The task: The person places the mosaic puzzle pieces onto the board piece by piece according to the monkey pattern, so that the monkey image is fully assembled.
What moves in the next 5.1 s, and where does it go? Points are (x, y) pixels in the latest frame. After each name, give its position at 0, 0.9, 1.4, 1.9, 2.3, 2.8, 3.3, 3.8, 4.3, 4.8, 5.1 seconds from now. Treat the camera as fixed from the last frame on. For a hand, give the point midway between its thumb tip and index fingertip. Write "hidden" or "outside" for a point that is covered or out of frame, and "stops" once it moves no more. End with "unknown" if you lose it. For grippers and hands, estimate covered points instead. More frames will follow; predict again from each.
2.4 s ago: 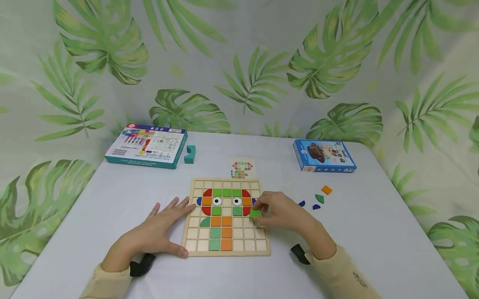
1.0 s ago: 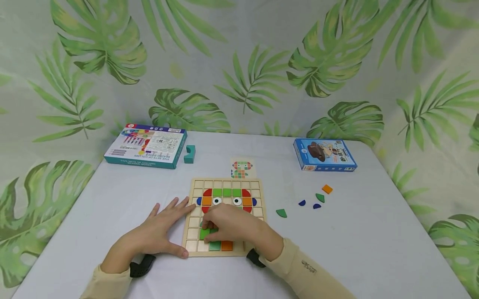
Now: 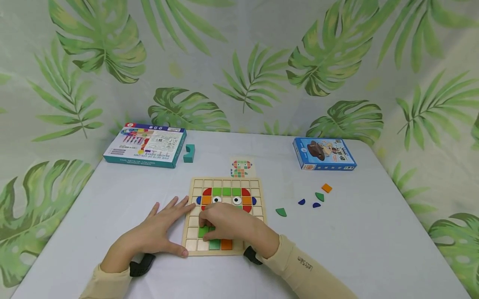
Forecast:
orange square tile: (326, 188) (326, 188) (327, 188) (327, 189) (326, 188) (324, 188) (325, 185) (324, 186) (301, 185) (267, 195) (247, 202)
right hand: (206, 234) (258, 199) (313, 184) (326, 187) (326, 186) (325, 186) (325, 185) (323, 187) (303, 186) (269, 196) (249, 203)

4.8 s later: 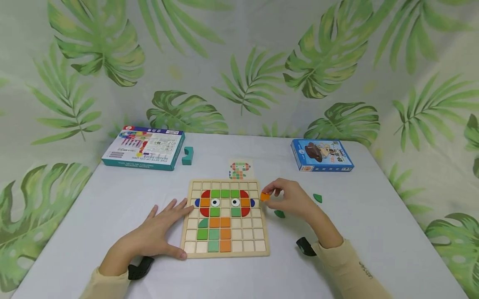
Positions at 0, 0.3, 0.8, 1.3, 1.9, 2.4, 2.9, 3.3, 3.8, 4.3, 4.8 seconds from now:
orange square tile: (265, 197) (245, 203) (221, 218) (209, 232) (203, 244) stops
right hand: (267, 198) (247, 205) (223, 219) (211, 233) (206, 245) (204, 248) (204, 248) (223, 232) (270, 215) (279, 216) (281, 212)

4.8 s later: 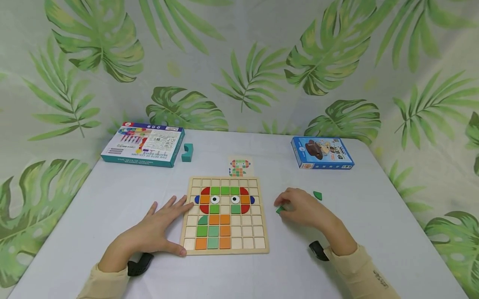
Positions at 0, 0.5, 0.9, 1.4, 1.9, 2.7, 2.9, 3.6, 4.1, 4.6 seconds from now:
green quarter-circle tile: (280, 209) (280, 209) (277, 209) (278, 208) (269, 211) (238, 228) stops
right hand: (281, 210) (281, 210) (281, 209) (280, 210) (271, 213) (240, 229) (238, 230) (236, 232) (238, 228) (285, 198)

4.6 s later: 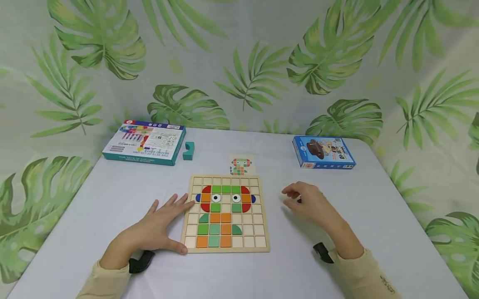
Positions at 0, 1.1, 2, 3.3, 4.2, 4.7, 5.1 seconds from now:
green quarter-circle tile: hidden (318, 194) (306, 191) (202, 231) (191, 240) stops
right hand: (286, 197) (317, 195) (308, 193) (205, 234) (196, 242) stops

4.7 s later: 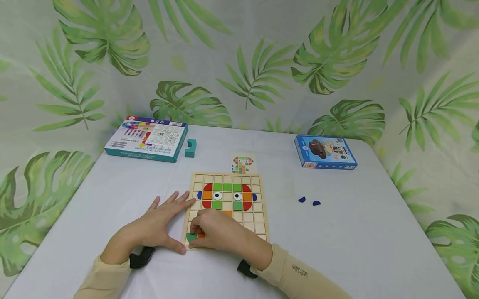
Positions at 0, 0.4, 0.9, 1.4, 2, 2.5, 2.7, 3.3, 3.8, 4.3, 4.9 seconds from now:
dark blue semicircle tile: (302, 199) (302, 199) (302, 199) (303, 198) (304, 198) (302, 196) (301, 195) (255, 195) (221, 208) (197, 221) (193, 224)
right hand: (195, 240) (197, 241) (208, 232) (266, 202) (303, 199) (302, 199) (299, 197) (257, 198) (222, 211) (199, 223) (196, 225)

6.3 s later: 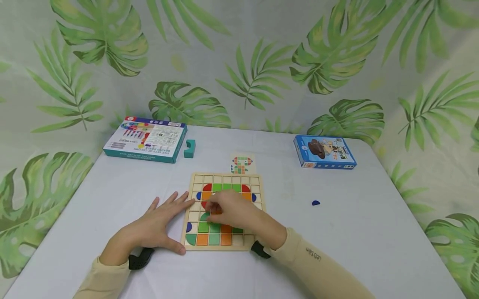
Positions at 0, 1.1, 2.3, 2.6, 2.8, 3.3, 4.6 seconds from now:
dark blue semicircle tile: (316, 203) (319, 201) (309, 206) (308, 205) (304, 203) (280, 198) (215, 208)
right hand: (210, 216) (314, 201) (309, 209) (307, 208) (303, 206) (282, 201) (217, 210)

